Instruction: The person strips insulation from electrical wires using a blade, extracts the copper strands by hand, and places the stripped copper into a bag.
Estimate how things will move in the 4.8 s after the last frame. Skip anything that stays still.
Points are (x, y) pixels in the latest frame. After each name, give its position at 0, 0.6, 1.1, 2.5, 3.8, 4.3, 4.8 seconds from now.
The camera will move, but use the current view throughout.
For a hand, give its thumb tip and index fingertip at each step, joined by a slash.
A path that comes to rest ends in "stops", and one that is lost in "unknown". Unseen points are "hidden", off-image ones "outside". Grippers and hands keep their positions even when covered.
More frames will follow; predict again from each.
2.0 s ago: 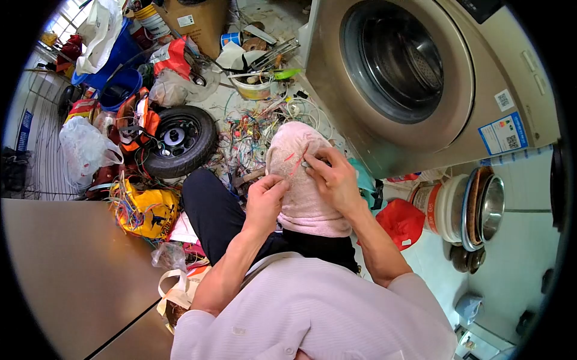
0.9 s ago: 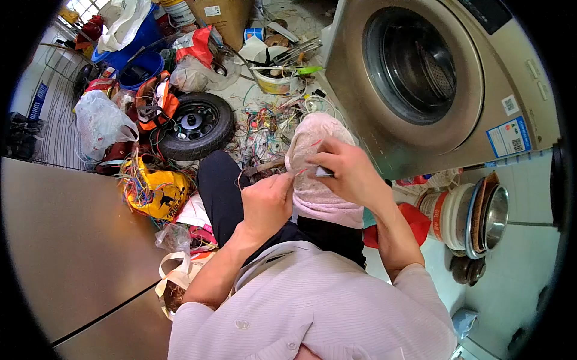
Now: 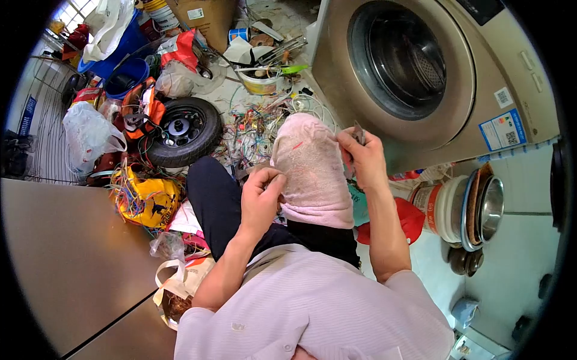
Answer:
metal utility blade: (359, 135) (333, 146) (224, 188) (215, 184) (367, 128) (388, 146) (376, 140)
copper strand from red wire: (281, 187) (198, 208) (132, 320) hidden hidden hidden hidden
red insulation strip: hidden (317, 152) (219, 201) (205, 211) hidden hidden hidden
left hand: (281, 178)/(282, 180) (182, 194)/(187, 191) (118, 319)/(119, 315) (187, 218)/(196, 220) (233, 144)/(232, 144) (240, 134)/(240, 132) (240, 128)/(240, 121)
right hand: (340, 135)/(341, 143) (317, 131)/(315, 136) (206, 181)/(209, 181) (198, 193)/(200, 194) (353, 128)/(353, 123) (373, 144)/(371, 139) (360, 138)/(360, 133)

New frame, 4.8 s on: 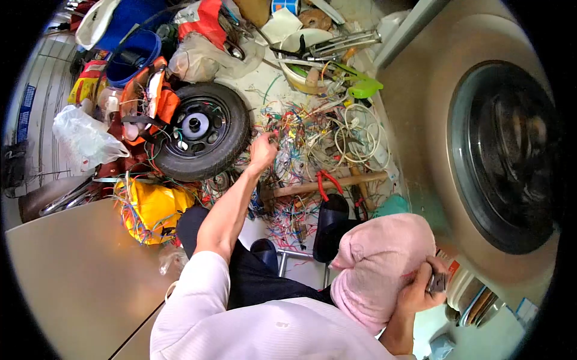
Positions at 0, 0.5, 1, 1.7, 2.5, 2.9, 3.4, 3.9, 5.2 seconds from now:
metal utility blade: (437, 283) (408, 262) (386, 290) (377, 302) (453, 246) (475, 262) (315, 318) (319, 303) (378, 281)
blue insulated wire: (273, 139) (310, 210) (334, 306) (329, 323) (294, 332) (216, 338) (280, 325) (286, 312) (294, 305)
left hand: (274, 144)/(275, 133) (303, 220)/(306, 205) (319, 322)/(324, 306) (317, 317)/(323, 321) (221, 358)/outside (169, 334)/(178, 338) (258, 328)/(269, 322) (276, 327)/(285, 298) (268, 303)/(274, 314)
right hand: (423, 266)/(427, 262) (391, 265)/(402, 251) (354, 298)/(355, 287) (354, 301)/(350, 298) (445, 229)/(444, 234) (463, 252)/(461, 250) (286, 324)/(285, 315) (288, 307)/(291, 302) (379, 268)/(366, 278)

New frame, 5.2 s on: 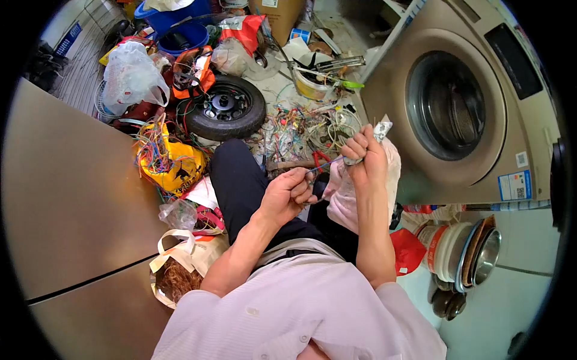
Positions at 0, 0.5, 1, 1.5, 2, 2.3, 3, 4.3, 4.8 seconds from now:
metal utility blade: (376, 136) (423, 113) (361, 120) (332, 151) (357, 147) (352, 162) (378, 154) (404, 169) (377, 175)
blue insulated wire: (323, 166) (325, 168) (326, 170) (328, 172) (332, 168) (334, 181) (347, 189) (371, 154) (368, 149)
left hand: (302, 167)/(306, 178) (229, 171)/(234, 181) (151, 134)/(137, 129) (326, 182)/(323, 189) (327, 170)/(330, 177) (332, 188)/(325, 199) (344, 201)/(338, 209) (366, 167)/(365, 172) (362, 171)/(360, 178)
right hand: (374, 124)/(368, 132) (410, 107)/(405, 118) (348, 117)/(343, 126) (339, 122)/(331, 129) (355, 133)/(345, 132) (345, 150)/(339, 157) (367, 149)/(361, 155) (398, 169)/(401, 160) (378, 184)/(381, 169)

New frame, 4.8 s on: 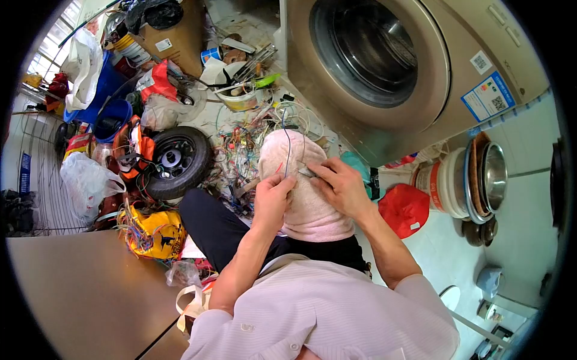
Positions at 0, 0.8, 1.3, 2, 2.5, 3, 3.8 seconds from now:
metal utility blade: (310, 173) (314, 170) (314, 173) (312, 177) (332, 183) (293, 217) (323, 168)
blue insulated wire: (288, 151) (288, 171) (266, 220) (247, 239) (215, 223) (208, 215) (293, 213)
left hand: (293, 177)/(293, 185) (287, 201)/(283, 209) (268, 237)/(265, 245) (252, 253)/(252, 260) (232, 248)/(235, 257) (229, 226)/(238, 234) (281, 204)/(282, 192)
right hand: (316, 181)/(311, 165) (318, 178)/(311, 163) (320, 181)/(312, 166) (317, 186)/(306, 172) (320, 192)/(314, 173) (279, 224)/(273, 215) (302, 167)/(302, 173)

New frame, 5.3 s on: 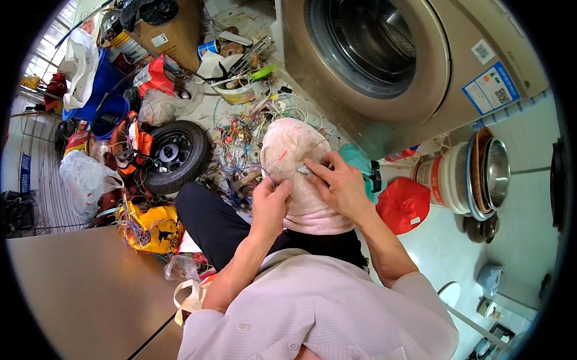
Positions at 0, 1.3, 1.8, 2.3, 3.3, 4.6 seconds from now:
metal utility blade: (309, 170) (333, 166) (313, 178) (301, 175) (328, 172) (295, 173)
blue insulated wire: (263, 171) (257, 193) (273, 167) (268, 165) (234, 193) (259, 168)
left hand: (290, 182)/(290, 183) (270, 203)/(270, 211) (292, 177)/(294, 184) (288, 176)/(292, 180) (273, 206)/(278, 208) (276, 172)/(281, 182)
right hand: (313, 179)/(308, 163) (326, 173)/(325, 154) (321, 186)/(315, 169) (312, 185)/(302, 169) (312, 180)/(309, 162) (305, 182)/(294, 167)

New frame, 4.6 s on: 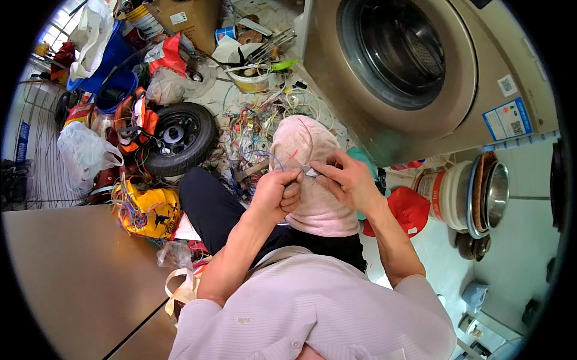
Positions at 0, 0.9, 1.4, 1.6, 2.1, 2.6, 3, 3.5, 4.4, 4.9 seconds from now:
metal utility blade: (315, 171) (324, 168) (336, 170) (327, 166) (314, 171) (313, 170) (316, 169) (301, 178) (307, 173) (303, 177)
blue insulated wire: (278, 162) (258, 190) (247, 186) (243, 189) (232, 190) (233, 197) (251, 191) (242, 192) stops
left hand: (295, 168)/(299, 179) (286, 200)/(284, 209) (293, 200)/(297, 200) (287, 199)/(294, 196) (287, 197)/(291, 195) (283, 196)/(287, 194) (281, 196)/(293, 195) (281, 203)/(287, 203) (283, 204)/(285, 202) (273, 199)/(277, 202)
right hand: (324, 182)/(315, 165) (328, 178)/(324, 162) (314, 175)/(313, 177) (304, 176)/(302, 175) (294, 182)/(292, 182) (292, 185)/(290, 184) (300, 181)/(299, 183) (287, 197)/(284, 194) (287, 187)/(286, 185) (282, 192)/(282, 191)

